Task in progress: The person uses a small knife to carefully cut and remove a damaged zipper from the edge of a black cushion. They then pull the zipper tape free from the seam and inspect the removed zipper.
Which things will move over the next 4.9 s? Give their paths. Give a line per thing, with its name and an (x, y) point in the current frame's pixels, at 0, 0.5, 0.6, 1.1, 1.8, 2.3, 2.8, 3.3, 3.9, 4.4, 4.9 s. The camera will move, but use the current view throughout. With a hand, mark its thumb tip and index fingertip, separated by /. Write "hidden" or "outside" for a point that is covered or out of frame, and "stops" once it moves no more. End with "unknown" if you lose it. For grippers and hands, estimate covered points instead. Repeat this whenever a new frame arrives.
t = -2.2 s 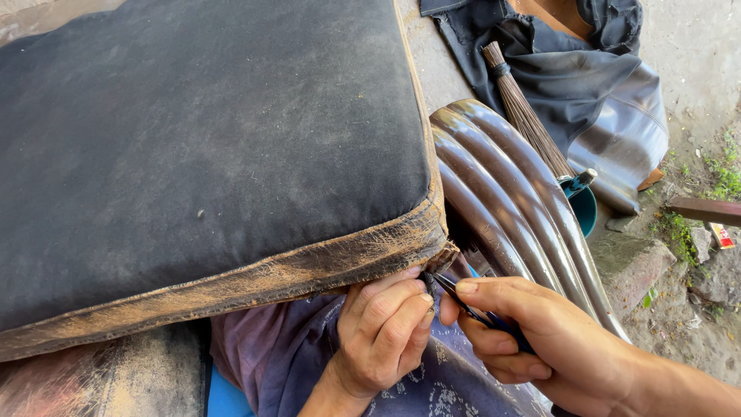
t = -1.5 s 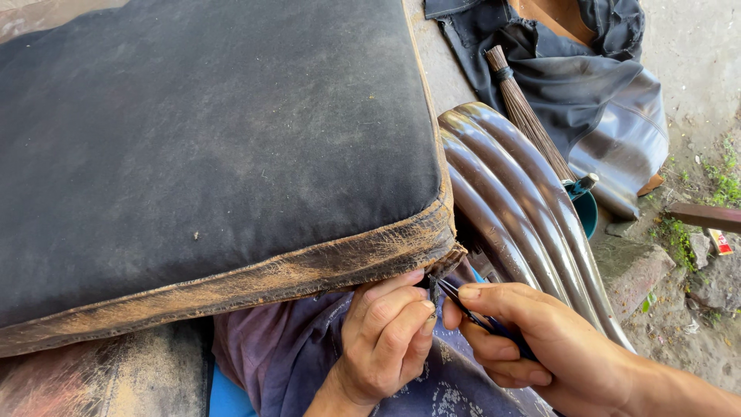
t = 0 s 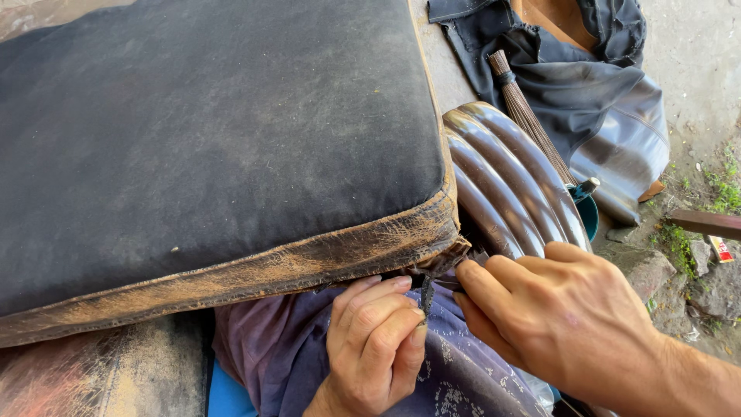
black cushion with worn brown leather edge: (222, 160) (216, 160) (214, 161) (210, 167) (210, 167) (209, 166) (206, 169) (208, 168) (206, 168) (189, 164) (217, 161)
blue-handled thread snips: (452, 285) (442, 279) (441, 278) (440, 287) (438, 292) (431, 292) (417, 290) hidden hidden hidden hidden
black zipper tape: (426, 300) (425, 300) (425, 300) (405, 315) (403, 319) (398, 324) (396, 328) (391, 337) (387, 342) (293, 322) (340, 299)
left hand: (425, 320)/(417, 311) (425, 322)/(418, 312) (424, 322)/(416, 312) (401, 343)/(395, 332) (400, 353)/(391, 343) (399, 365)/(391, 353) (395, 372)/(388, 361) (391, 380)/(384, 366) (390, 387)/(378, 373) (254, 327)/(260, 322) (439, 323)/(391, 270)
right hand: (461, 306)/(478, 288) (467, 307)/(486, 290) (472, 307)/(487, 291) (463, 311)/(484, 292) (459, 314)/(483, 298) (468, 315)/(482, 308) (455, 311)/(477, 309) (445, 317)/(475, 310) (440, 311)/(460, 302) (470, 388)/(479, 348) (482, 347)/(478, 275)

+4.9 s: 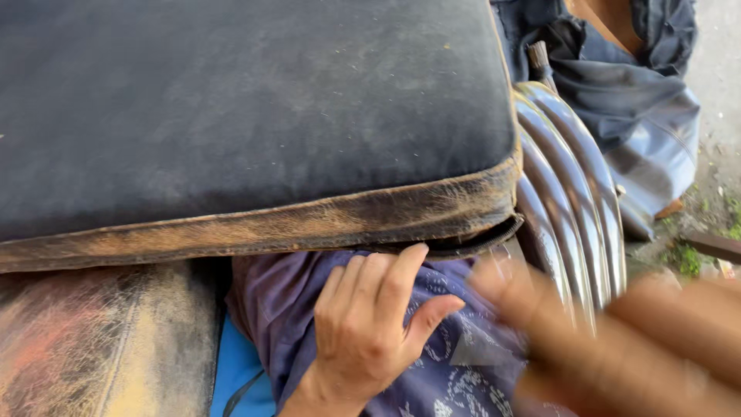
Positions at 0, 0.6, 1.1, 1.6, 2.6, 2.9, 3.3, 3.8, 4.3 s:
black cushion with worn brown leather edge: (255, 116) (241, 111) (237, 109) (237, 118) (249, 110) (245, 108) (245, 105) (240, 112) (237, 113)
blue-handled thread snips: hidden (525, 276) (438, 287) (425, 280) (411, 281) (404, 284) (398, 282) (391, 281) (381, 276)
black zipper tape: (360, 273) (425, 248) (373, 297) (369, 308) (342, 323) (348, 323) (312, 319) (310, 323) (278, 303)
left hand: (459, 305)/(416, 248) (418, 271)/(405, 261) (394, 291)/(380, 285) (392, 296)/(377, 288) (374, 310)/(362, 305) (380, 312)/(367, 305) (352, 309)/(341, 300) (340, 314)/(331, 302) (307, 307)/(303, 298)
right hand: (505, 330)/(506, 258) (511, 310)/(508, 247) (450, 313)/(444, 270) (444, 305)/(434, 272) (430, 307)/(422, 270) (425, 312)/(421, 274) (418, 303)/(414, 277) (398, 301)/(399, 269) (395, 299)/(392, 273)

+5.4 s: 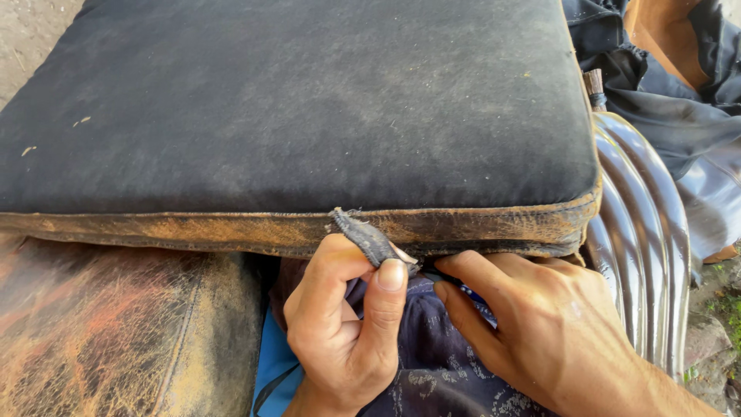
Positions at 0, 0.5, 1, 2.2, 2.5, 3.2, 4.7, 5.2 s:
black cushion with worn brown leather edge: (322, 107) (316, 111) (314, 110) (315, 116) (317, 116) (314, 122) (349, 80) (368, 70)
blue-handled thread snips: (468, 293) (460, 296) (436, 281) (437, 286) (435, 285) (435, 286) (627, 268) (617, 264)
black zipper tape: (375, 243) (358, 241) (353, 240) (340, 249) (337, 251) (364, 261) hidden hidden
left hand: (397, 263)/(389, 260) (384, 261)/(379, 263) (378, 262)/(368, 271) (369, 270)/(362, 267) (369, 274)/(362, 268) (389, 282)/(375, 279) (547, 256)/(554, 232) (555, 248)/(543, 231)
right hand: (442, 298)/(452, 274) (433, 296)/(451, 281) (421, 294)/(444, 281) (418, 290)/(444, 289) (410, 292)/(439, 283) (416, 294)/(445, 285) (578, 269)/(599, 224) (576, 262)/(589, 220)

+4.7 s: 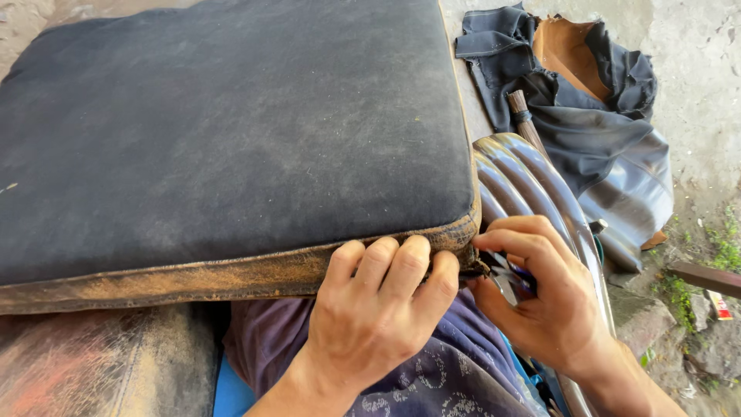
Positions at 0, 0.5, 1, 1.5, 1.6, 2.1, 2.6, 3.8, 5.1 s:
black cushion with worn brown leather edge: (249, 139) (263, 130) (263, 130) (266, 131) (266, 130) (271, 133) stops
blue-handled thread snips: (515, 276) (505, 273) (518, 229) (519, 241) (515, 237) (524, 233) (526, 228) (523, 224) (554, 215)
black zipper tape: hidden (455, 237) (463, 238) (457, 233) (471, 237) (479, 248) (483, 244) (476, 235) (481, 231)
left hand: (442, 273)/(443, 253) (447, 266)/(435, 252) (465, 252)/(448, 236) (464, 246)/(449, 223) (465, 244)/(460, 227) (507, 258)/(466, 253) (481, 246)/(469, 247) (473, 240)/(464, 231) (479, 230)/(478, 219)
right hand: (482, 280)/(487, 239) (476, 274)/(478, 237) (480, 244)/(476, 232) (487, 242)/(482, 229) (491, 237)/(482, 228) (496, 243)/(492, 241) (496, 237)/(491, 238) (490, 231)/(482, 234) (549, 223)/(513, 218)

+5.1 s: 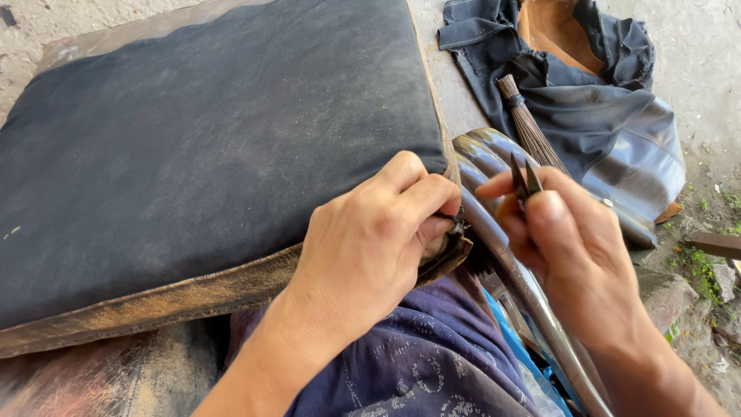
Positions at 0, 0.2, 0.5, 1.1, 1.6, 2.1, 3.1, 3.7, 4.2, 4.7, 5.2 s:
black cushion with worn brown leather edge: (234, 153) (238, 154) (236, 159) (238, 156) (249, 159) (250, 162) (252, 161) (248, 156) (256, 147) (257, 138) (250, 144)
blue-handled thread snips: (528, 195) (514, 237) (500, 226) (489, 201) (508, 196) (472, 244) (474, 245) (481, 255) (470, 246) (481, 262) (464, 253)
black zipper tape: (452, 220) (455, 227) (450, 222) (445, 212) (448, 209) (449, 210) (446, 211) (436, 220) (440, 228) (438, 229) (417, 256)
left hand: (450, 220)/(447, 208) (452, 218)/(451, 212) (447, 219)/(446, 209) (444, 233)/(459, 212) (443, 212)/(435, 202) (443, 200)/(429, 195) (441, 207)/(429, 204) (429, 215)/(416, 208) (434, 232)/(420, 224) (436, 240)/(419, 228) (426, 272)/(417, 265)
right hand: (522, 203)/(490, 203) (491, 241)/(475, 230) (462, 222)/(470, 209) (457, 211)/(453, 215) (507, 210)/(475, 211) (485, 232)/(453, 259) (473, 219)/(453, 252) (478, 225)/(455, 261) (474, 233)/(464, 268) (470, 240)/(456, 278) (473, 244)/(467, 272)

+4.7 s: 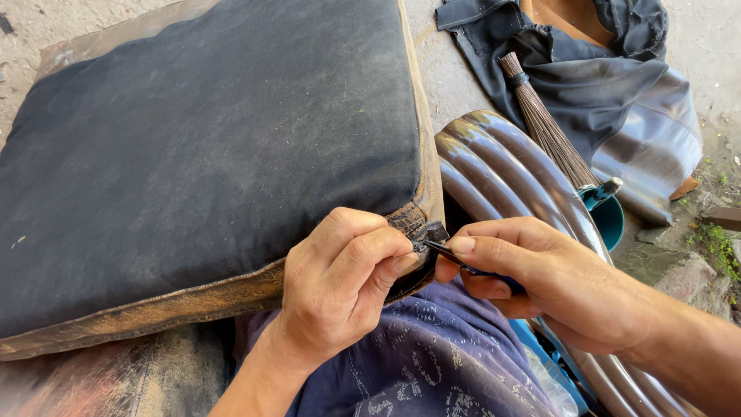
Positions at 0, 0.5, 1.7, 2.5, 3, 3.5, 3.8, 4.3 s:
black cushion with worn brown leather edge: (228, 156) (223, 161) (211, 164) (199, 169) (201, 167) (203, 170) stops
blue-handled thread snips: (472, 266) (455, 258) (449, 265) (447, 271) (443, 271) (438, 276) (445, 280) (431, 281)
black zipper tape: (421, 240) (401, 268) (422, 286) (418, 296) (418, 295) (416, 306) (409, 314) (411, 318)
left hand: (419, 251)/(401, 240) (412, 283)/(400, 278) (416, 308)/(414, 302) (419, 320)/(409, 314) (418, 318)/(407, 312) (419, 330)/(402, 328) (412, 343)/(392, 337) (417, 349)/(395, 344)
right hand: (461, 244)/(448, 283) (463, 250)/(459, 276) (449, 264)/(472, 291) (448, 273)/(481, 296) (441, 268)/(470, 290) (439, 274)/(476, 299) (447, 281)/(474, 304) (433, 281)/(459, 305)

